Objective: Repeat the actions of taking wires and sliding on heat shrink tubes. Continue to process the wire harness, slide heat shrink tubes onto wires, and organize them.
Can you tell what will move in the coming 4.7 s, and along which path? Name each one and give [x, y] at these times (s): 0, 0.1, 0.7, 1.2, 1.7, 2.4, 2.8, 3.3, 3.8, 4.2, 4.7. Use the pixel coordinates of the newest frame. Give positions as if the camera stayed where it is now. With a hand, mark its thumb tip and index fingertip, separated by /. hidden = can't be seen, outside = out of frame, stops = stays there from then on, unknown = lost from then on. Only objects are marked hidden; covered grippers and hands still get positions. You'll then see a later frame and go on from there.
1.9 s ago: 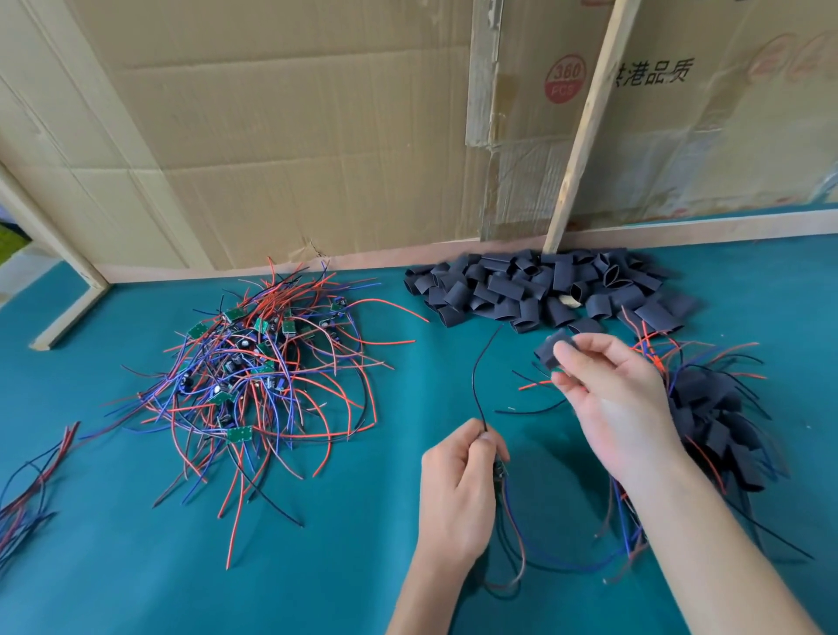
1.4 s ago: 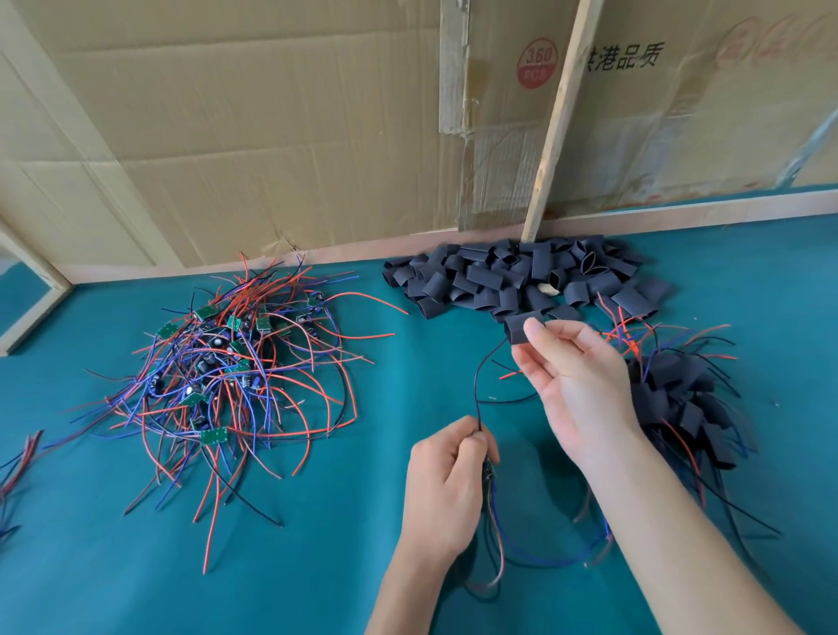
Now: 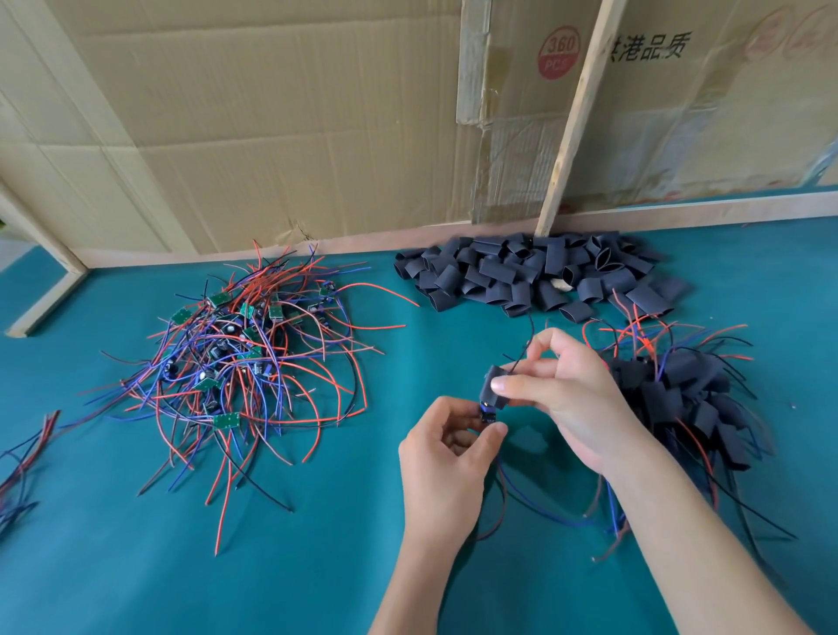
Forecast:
black heat shrink tube: [495, 386] [493, 390] [491, 400] [486, 398] [486, 397] [483, 387] [637, 318] hidden hidden hidden hidden
small circuit board with black and blue wires: [487, 412] [487, 415] [488, 412] [484, 408] [485, 406] [483, 396] [638, 331] hidden hidden hidden hidden
small circuit board with red and black wires: hidden hidden hidden hidden hidden hidden hidden hidden hidden [368, 322] [372, 350]
left hand: [502, 425]/[489, 418] [503, 427]/[488, 426] [487, 428]/[484, 418] [483, 426]/[461, 415] [475, 420]/[437, 401] [477, 412]/[437, 398] [462, 419]/[447, 398] [465, 428]/[457, 397] [469, 430]/[473, 429] [461, 433]/[474, 416] [436, 409]/[432, 389]
right hand: [495, 390]/[531, 366] [493, 392]/[527, 368] [483, 386]/[528, 369] [469, 396]/[500, 378] [467, 386]/[496, 393] [465, 400]/[501, 409] [623, 324]/[646, 300] [370, 379]/[367, 363] [389, 377]/[403, 370] [442, 370]/[457, 363] [440, 371]/[457, 387]

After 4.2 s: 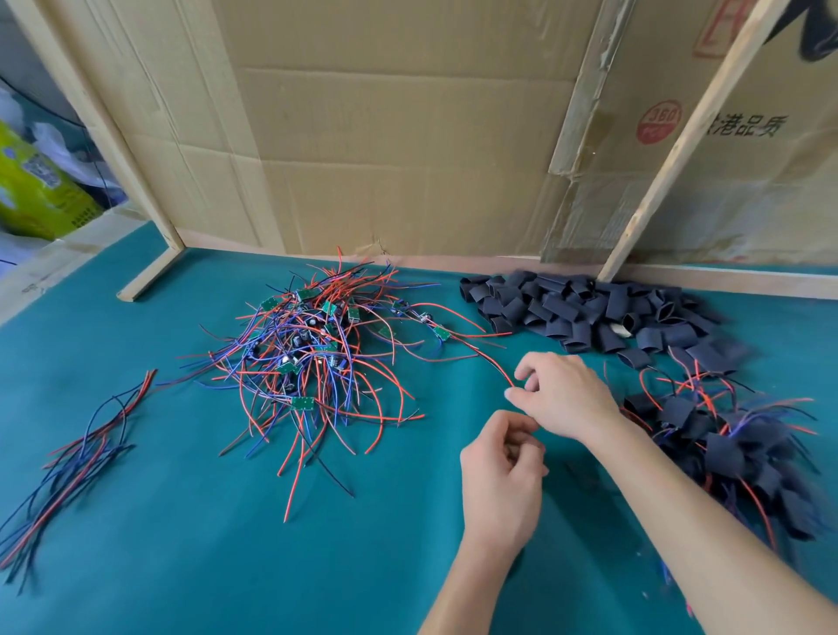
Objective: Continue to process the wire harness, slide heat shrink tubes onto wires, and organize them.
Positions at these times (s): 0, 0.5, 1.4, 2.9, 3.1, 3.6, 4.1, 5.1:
small circuit board with red and black wires: [441, 334] [448, 359] [493, 423] [501, 419] [500, 418] [504, 425] [506, 427] [510, 429]
black heat shrink tube: hidden hidden hidden [582, 328] [596, 329] [548, 414] [561, 421] [557, 420]
left hand: [526, 450]/[541, 435] [502, 424]/[502, 404] [510, 414]/[526, 426] [526, 411]/[542, 426] [525, 409]/[540, 420] [525, 411]/[529, 442] [522, 416]/[529, 441] [530, 421]/[528, 452]
right hand: [505, 389]/[519, 386] [508, 389]/[525, 406] [572, 342]/[575, 336] [561, 343]/[591, 322] [571, 346]/[607, 320] [550, 461]/[542, 420] [561, 390]/[566, 412] [567, 417]/[570, 408]

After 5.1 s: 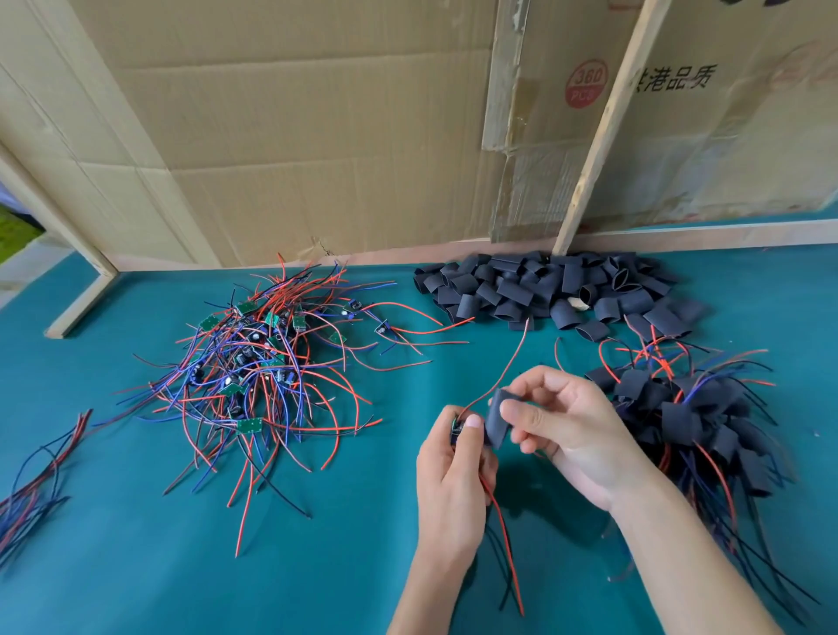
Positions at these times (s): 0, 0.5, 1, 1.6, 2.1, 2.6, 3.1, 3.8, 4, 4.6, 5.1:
small circuit board with red and black wires: [457, 431] [474, 438] [474, 439] [473, 440] [471, 438] [475, 437] [490, 436] [498, 430] stops
black heat shrink tube: [500, 416] [603, 345] [602, 347] [615, 344] [540, 386] [507, 405] [502, 410] [512, 400] [515, 399] [511, 411] [499, 417]
left hand: [476, 419]/[477, 453] [491, 443]/[497, 457] [496, 448]/[498, 461] [494, 448]/[498, 462] [488, 443]/[500, 456] [487, 460]/[497, 463] [492, 457]/[505, 413] [493, 452]/[512, 437] [498, 450]/[535, 445] [505, 455]/[517, 414] [497, 458]/[491, 391]
right hand: [508, 413]/[514, 402] [632, 328]/[641, 350] [625, 328]/[638, 349] [641, 323]/[656, 342] [545, 366]/[566, 356] [509, 392]/[523, 376] [506, 394]/[519, 377] [520, 388]/[533, 368] [515, 388]/[533, 368] [513, 402]/[527, 370] [491, 422]/[490, 403]

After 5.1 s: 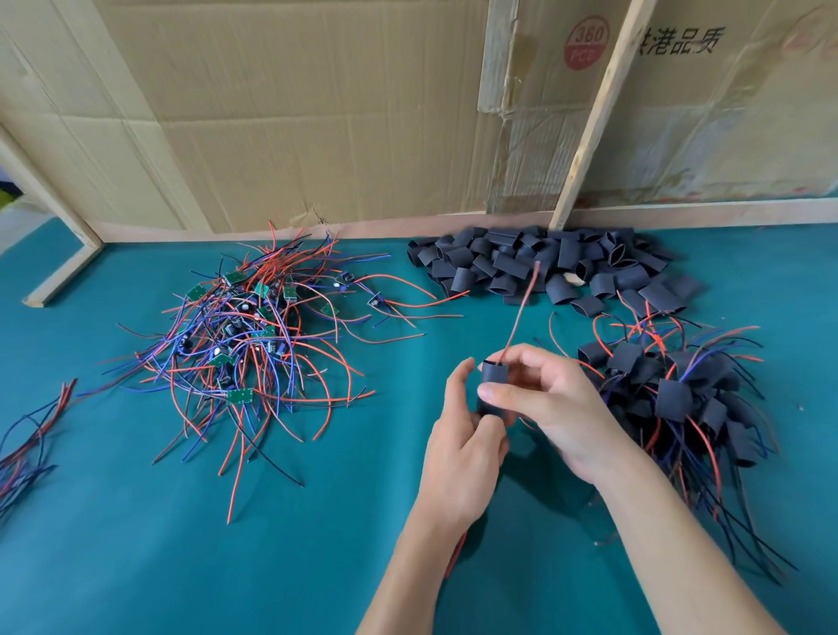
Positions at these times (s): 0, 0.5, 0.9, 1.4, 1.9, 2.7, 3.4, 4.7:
small circuit board with red and black wires: [491, 399] [491, 390] [604, 340] hidden hidden hidden hidden hidden
black heat shrink tube: [492, 388] [491, 384] [604, 335] hidden hidden hidden hidden hidden
small circuit board with red, brown and black wires: [375, 300] [375, 300] [375, 300] [375, 300] [374, 318] [435, 417] [438, 416] [437, 399]
black heat shrink tube: hidden hidden hidden hidden hidden hidden [502, 286] [475, 361]
left hand: [490, 428]/[485, 362] [499, 425]/[484, 361] [491, 423]/[494, 381] [477, 424]/[487, 392] [463, 421]/[472, 391] [443, 401]/[449, 377] [440, 388]/[447, 372] [447, 380]/[453, 371]
right hand: [484, 392]/[484, 374] [481, 400]/[478, 393] [588, 350]/[576, 319] [518, 311]/[517, 304] [404, 332]/[421, 333] [501, 302]/[499, 285] [507, 305]/[513, 294] [458, 378]/[467, 343]

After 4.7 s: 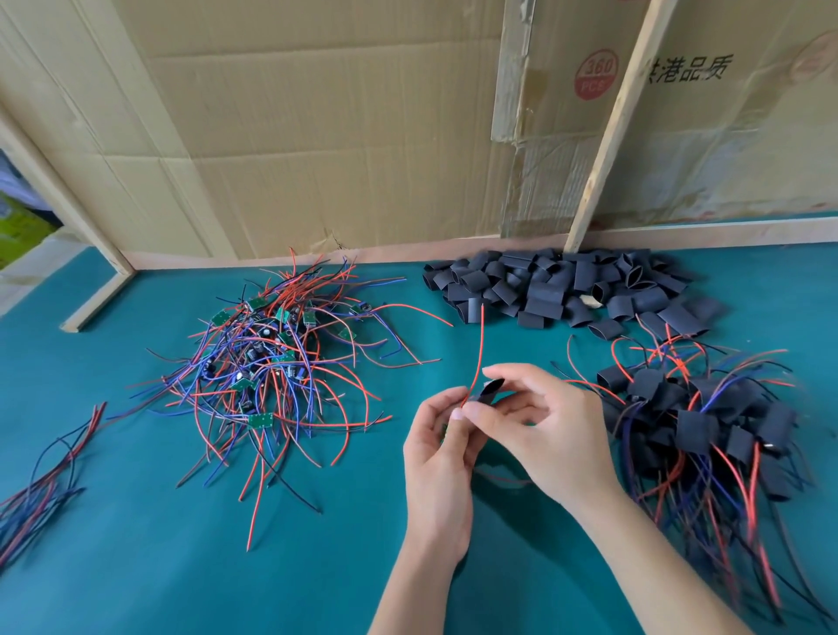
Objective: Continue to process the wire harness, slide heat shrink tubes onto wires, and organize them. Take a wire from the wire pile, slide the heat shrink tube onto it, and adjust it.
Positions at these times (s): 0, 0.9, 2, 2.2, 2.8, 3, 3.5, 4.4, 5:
small circuit board with red, brown and black wires: [453, 427] [481, 431] [503, 423] [508, 430] [508, 419] [509, 417] [587, 390] hidden hidden
black heat shrink tube: [491, 390] [549, 367] [523, 400] [525, 413] [513, 409] [514, 407] [589, 380] hidden hidden
left hand: [463, 408]/[469, 398] [481, 429]/[503, 414] [493, 431]/[496, 427] [500, 435]/[497, 435] [499, 436]/[500, 427] [496, 431]/[497, 431] [505, 421]/[508, 440] [484, 435]/[488, 421] [464, 420]/[478, 410]
right hand: [474, 408]/[483, 372] [550, 367]/[558, 341] [529, 405]/[520, 377] [532, 421]/[522, 388] [509, 411]/[500, 384] [518, 406]/[501, 384] [580, 380]/[571, 359] [405, 376]/[390, 371] [489, 332]/[475, 345]

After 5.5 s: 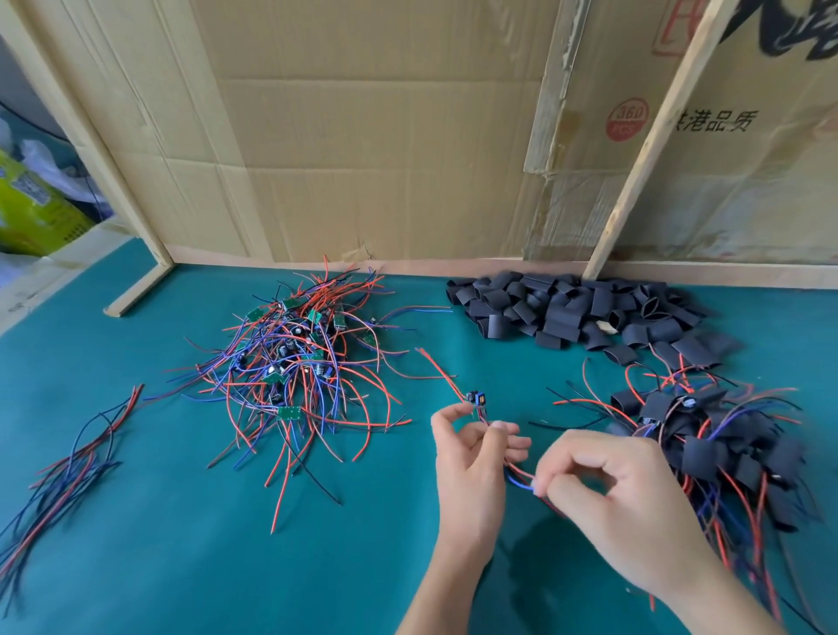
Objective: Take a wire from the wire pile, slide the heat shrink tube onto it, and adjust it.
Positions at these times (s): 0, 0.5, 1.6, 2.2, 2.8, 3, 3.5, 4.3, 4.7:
small circuit board with red and brown wires: [477, 398] [487, 389] [615, 251] [502, 442] [497, 438] [490, 439] [498, 445] [530, 450] [527, 444]
black heat shrink tube: hidden hidden hidden [567, 321] [560, 325] [500, 404] [521, 414] [650, 339] [562, 407]
left hand: [495, 428]/[479, 409] [496, 434]/[484, 391] [492, 419]/[502, 401] [510, 425]/[534, 443] [497, 423]/[524, 420] [489, 418]/[515, 431] [503, 427]/[539, 426] [536, 443]/[563, 443] [536, 434]/[552, 452]
right hand: [553, 484]/[545, 506] [507, 414]/[502, 391] [595, 257]/[616, 240] [531, 406]/[527, 416] [572, 343]/[562, 343] [517, 412]/[530, 432] [515, 437]/[522, 436] [644, 343]/[671, 319] [539, 411]/[553, 397]

